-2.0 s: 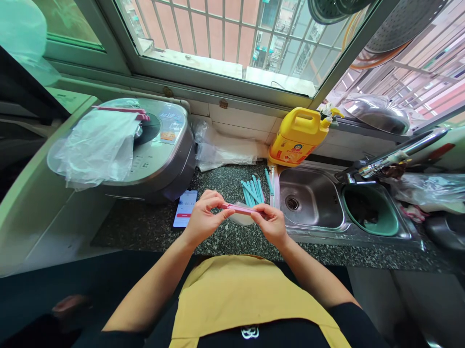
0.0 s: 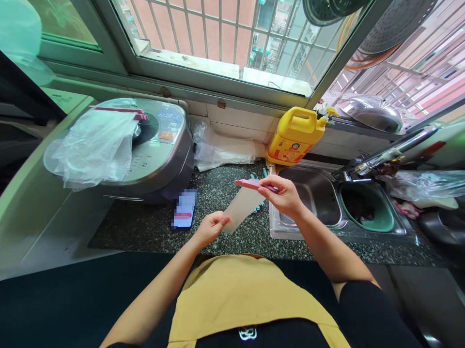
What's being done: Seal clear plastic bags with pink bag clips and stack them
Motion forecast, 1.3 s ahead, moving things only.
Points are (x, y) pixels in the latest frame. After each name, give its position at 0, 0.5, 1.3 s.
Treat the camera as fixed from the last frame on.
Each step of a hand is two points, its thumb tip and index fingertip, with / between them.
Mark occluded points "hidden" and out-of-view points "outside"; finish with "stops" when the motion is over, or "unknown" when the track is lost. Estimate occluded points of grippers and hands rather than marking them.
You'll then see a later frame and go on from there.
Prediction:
left hand: (231, 218)/(229, 226) (235, 205)/(237, 211) (238, 186)/(238, 185)
right hand: (257, 188)/(256, 188) (258, 184)/(256, 186) (251, 195)/(246, 198)

